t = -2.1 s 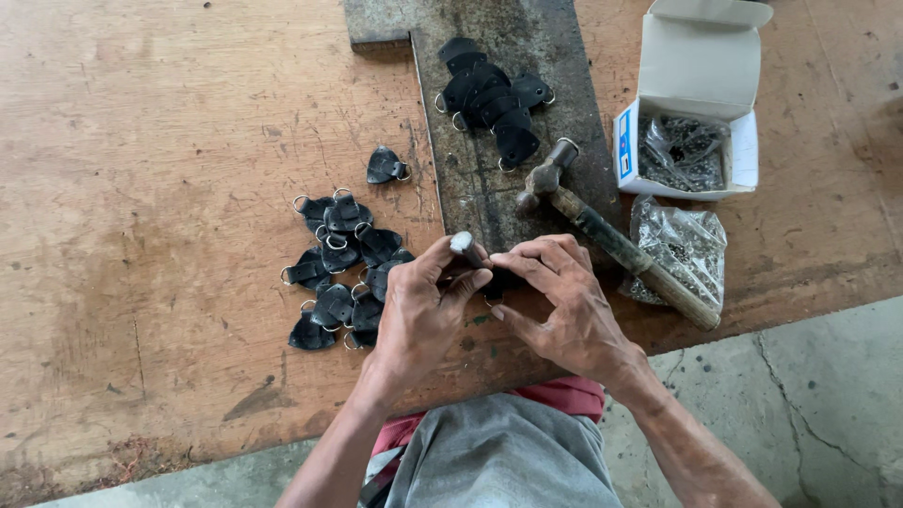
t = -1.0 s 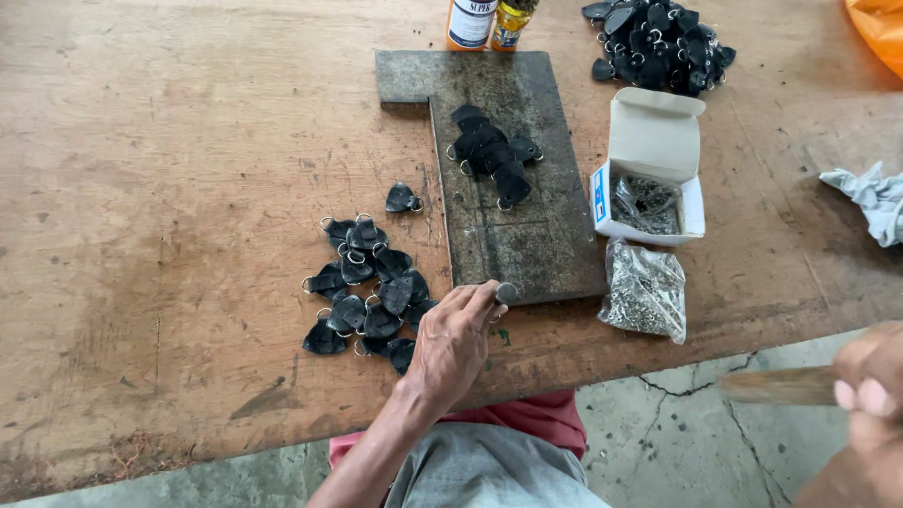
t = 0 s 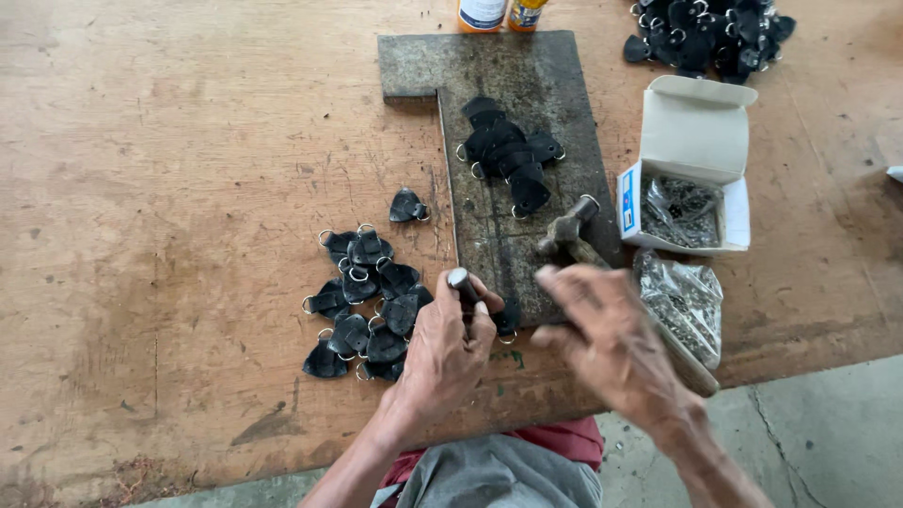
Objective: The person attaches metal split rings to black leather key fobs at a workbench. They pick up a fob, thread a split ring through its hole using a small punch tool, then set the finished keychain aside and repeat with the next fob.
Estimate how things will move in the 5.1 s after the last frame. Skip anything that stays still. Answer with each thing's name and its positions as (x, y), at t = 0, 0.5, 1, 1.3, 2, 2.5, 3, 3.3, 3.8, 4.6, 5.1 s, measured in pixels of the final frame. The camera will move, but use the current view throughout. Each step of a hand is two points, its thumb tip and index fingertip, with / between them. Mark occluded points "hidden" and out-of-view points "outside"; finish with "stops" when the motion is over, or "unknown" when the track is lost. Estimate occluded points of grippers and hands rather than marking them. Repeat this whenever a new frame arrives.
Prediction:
steel punch tool: (464, 288) (454, 264) (428, 215) (432, 223) (497, 273) (547, 295) (534, 302) (542, 318) (556, 369) (545, 323) (521, 293)
black leather fob with ring: (506, 317) (501, 319) (502, 324) (513, 226) (529, 201) stops
black leather fob with ring: (406, 207) (406, 207) (446, 235) (473, 254) (544, 303) (606, 329) (599, 329) (604, 342) (618, 345) (598, 332) (587, 304)
left hand: (481, 304)/(474, 290) (477, 290)/(465, 272) (419, 229)/(416, 183) (422, 238)/(416, 233) (538, 310)/(508, 288) (590, 331)/(555, 310) (576, 335)/(547, 315) (580, 346)/(554, 329) (578, 359)/(572, 351) (576, 341)/(570, 318) (573, 314)/(555, 304)
right hand: (541, 331)/(544, 272) (504, 309)/(507, 290) (496, 314)/(507, 308) (513, 209)/(529, 209) (555, 308)/(552, 289) (693, 339)/(682, 326) (679, 322)/(671, 311) (676, 314)/(679, 309) (641, 343)/(619, 332) (625, 314)/(626, 302) (677, 231)/(673, 232)

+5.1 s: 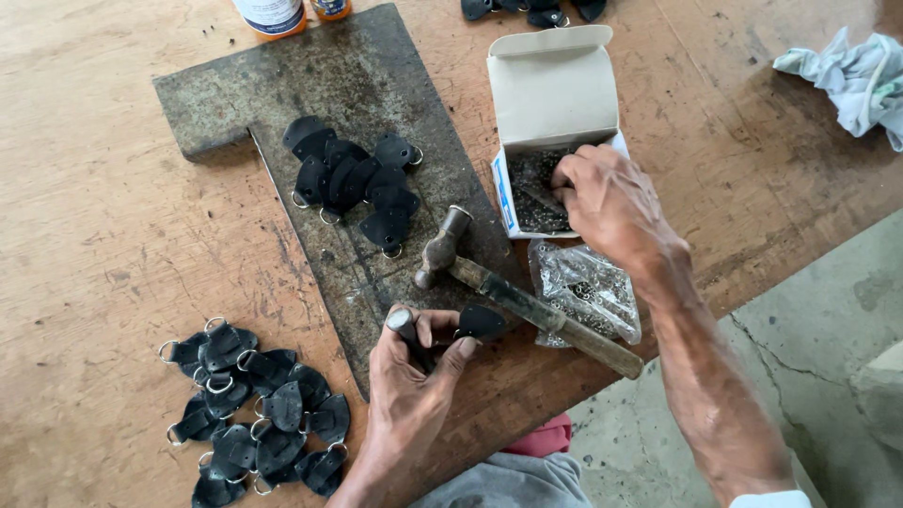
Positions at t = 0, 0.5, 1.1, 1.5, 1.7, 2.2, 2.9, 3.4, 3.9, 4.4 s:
steel punch tool: (408, 333) (396, 327) (391, 326) (389, 326) (383, 323) (378, 325) (378, 391) (318, 411) (315, 383) (368, 349)
black leather fob with ring: (480, 323) (472, 311) (469, 310) (465, 307) (458, 308) (450, 311) (439, 397) (395, 365) (385, 376) (393, 377)
left hand: (468, 338)/(448, 331) (460, 336)/(420, 333) (455, 334)/(414, 330) (455, 329)/(411, 328) (452, 335)/(409, 329) (451, 334)/(407, 334) (444, 399)/(415, 397) (389, 408)/(341, 400) (349, 397)/(341, 375) (384, 368)/(378, 352)
right hand: (569, 194)/(567, 195) (568, 194)/(562, 185) (575, 188)/(567, 185) (537, 231)/(536, 232) (478, 321)/(474, 312) (466, 324)/(460, 315) (464, 397)/(448, 374) (406, 352)/(388, 333) (410, 389)/(385, 323) (420, 371)/(392, 320)

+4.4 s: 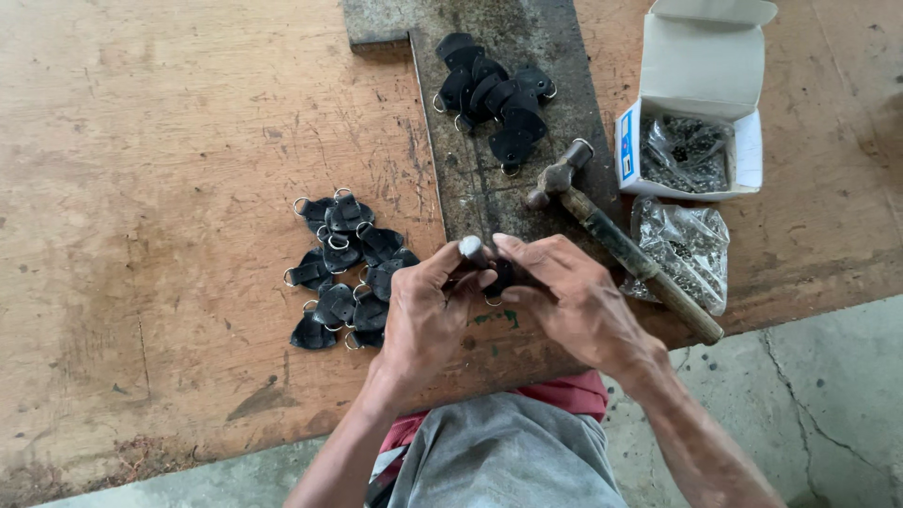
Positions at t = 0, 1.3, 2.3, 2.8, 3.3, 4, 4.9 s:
ball-peen hammer: (621, 246) (876, 342) (636, 253) stops
steel punch tool: (476, 253) (508, 271) (414, 245) (360, 221) (485, 262) (511, 256) (531, 321)
black leather fob with ring: (498, 278) hidden (479, 267) (520, 108) stops
black leather fob with ring: (380, 244) (380, 244) (380, 244) (464, 258) (554, 273) (558, 251) (594, 292)
left hand: (486, 274)/(485, 257) (497, 287)/(504, 260) (442, 260)/(436, 247) (372, 233)/(368, 226) (548, 297)/(517, 279) (561, 273)/(527, 277) (552, 308)/(547, 303)
right hand: (511, 290)/(503, 233) (842, 381)/(755, 363) (504, 286)/(479, 247) (499, 162)/(490, 145) (562, 288)/(561, 252) (676, 262)/(681, 257) (612, 290)/(622, 286)

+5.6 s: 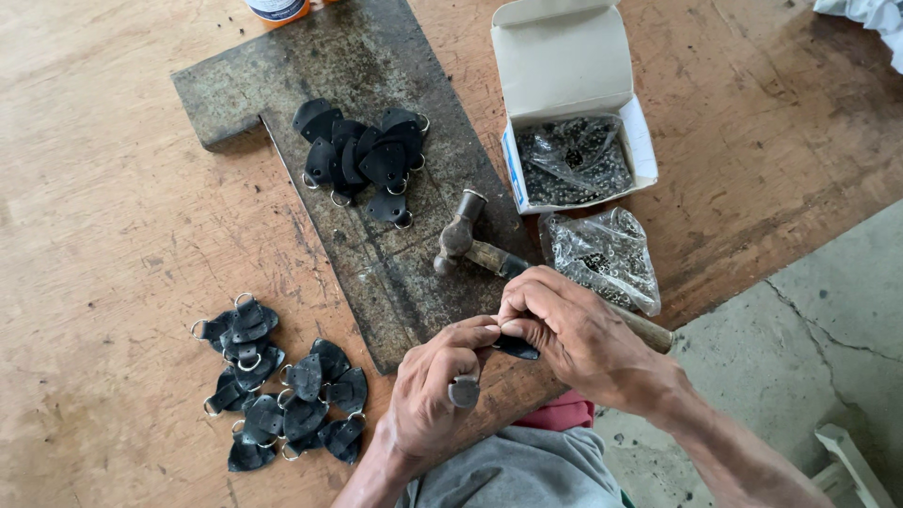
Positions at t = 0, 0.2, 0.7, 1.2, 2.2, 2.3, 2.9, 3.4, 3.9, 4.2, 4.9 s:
steel punch tool: (463, 392) (449, 369) (419, 303) (413, 301) (392, 307) (394, 310) (394, 313) (392, 332) (315, 332) (324, 330) (392, 316)
black leather fob with ring: (515, 346) (512, 339) (490, 284) (477, 278) (461, 278) (455, 281) (448, 285) (450, 315) (407, 344) (391, 345) (400, 349)
left hand: (488, 361)/(469, 363) (486, 339)/(460, 352) (481, 305)/(447, 308) (472, 301)/(460, 288) (463, 306)/(420, 316) (463, 308)/(427, 317) (454, 308)/(417, 319) (448, 320)/(416, 336) (363, 331)/(337, 318) (349, 336)/(344, 325) (408, 331)/(401, 315)
right hand: (509, 328)/(513, 316) (512, 329)/(509, 319) (592, 175)/(586, 168) (588, 159)/(585, 163) (478, 292)/(468, 287) (475, 293)/(467, 288) (475, 295)/(473, 281) (483, 322)/(479, 292) (430, 327)/(402, 314) (409, 324)/(385, 296) (430, 296)/(413, 279)

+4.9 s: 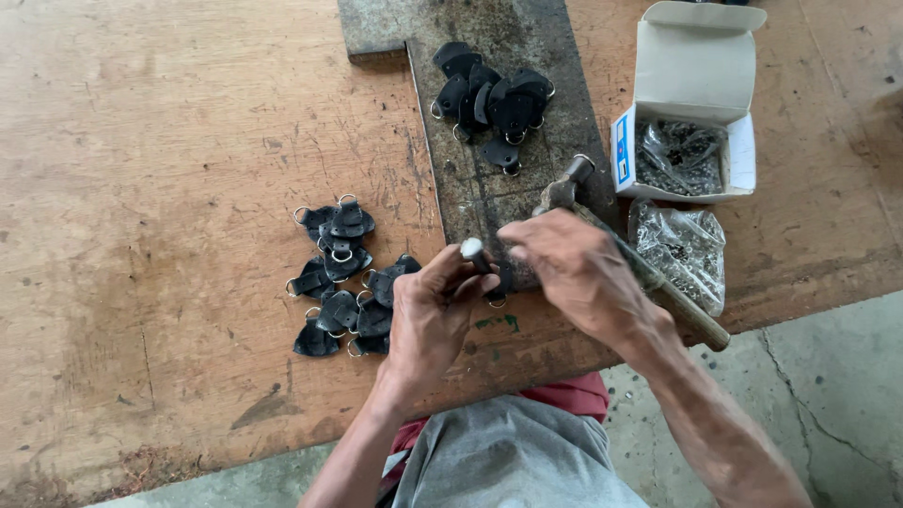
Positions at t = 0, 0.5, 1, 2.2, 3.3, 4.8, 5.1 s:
ball-peen hammer: (626, 257) (631, 253) (642, 278) (619, 250) (602, 250) (576, 277) (576, 277)
steel punch tool: (478, 258) (498, 271) (508, 270) (460, 255) (425, 238) (489, 248) (494, 253)
black leather fob with ring: (350, 220) (350, 220) (350, 220) (350, 220) hidden (573, 248) (580, 255)
left hand: (491, 276)/(486, 260) (495, 285)/(497, 257) (497, 294)/(501, 261) (472, 268)/(467, 251) (408, 260)/(417, 218) (545, 266)/(506, 268) (556, 274)/(530, 270)
right hand: (517, 251)/(506, 231) (590, 245)/(610, 215) (621, 290)/(612, 276) (528, 285)/(523, 228) (559, 206)/(561, 168) (676, 268)/(672, 256) (664, 267)/(664, 260)

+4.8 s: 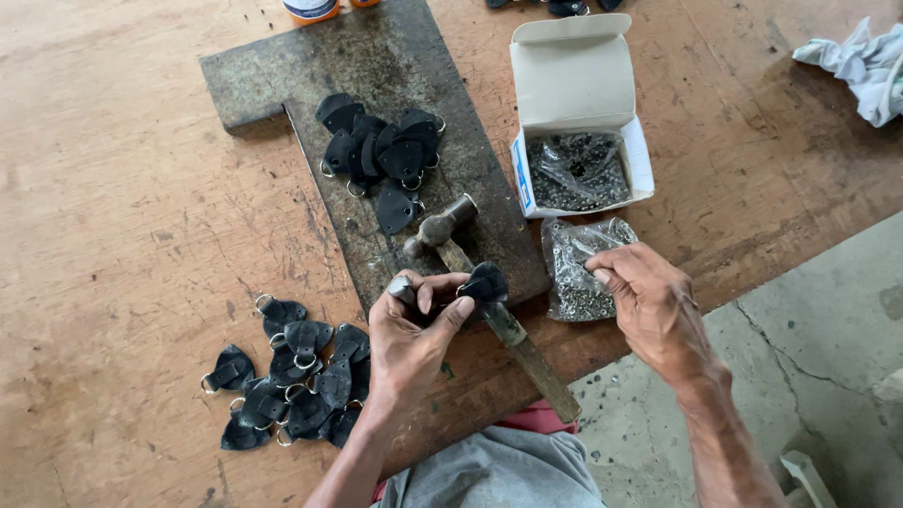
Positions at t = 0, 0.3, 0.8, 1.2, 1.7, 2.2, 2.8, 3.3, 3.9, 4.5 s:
steel punch tool: (405, 295) (412, 298) (410, 298) (418, 302) (427, 297) (422, 296) (421, 297) (404, 292) stops
black leather fob with ring: (484, 282) (492, 286) (483, 285) (508, 310) (493, 321) (494, 304) (490, 294) (477, 278) (475, 274) (469, 270)
left hand: (465, 300)/(426, 312) (479, 306)/(452, 308) (477, 307)/(431, 311) (473, 314)/(436, 321) (478, 332)/(438, 318) (480, 319)/(436, 313) (483, 318)/(437, 310) (465, 302)/(425, 305) stops
right hand: (598, 273)/(593, 262) (583, 277)/(581, 271) (493, 302)/(491, 290) (501, 312)/(504, 290) (583, 184)/(586, 179) (578, 162)/(577, 166) (583, 173)/(582, 169) (582, 170)/(583, 163) (593, 156)/(594, 158) (487, 291)/(481, 283)

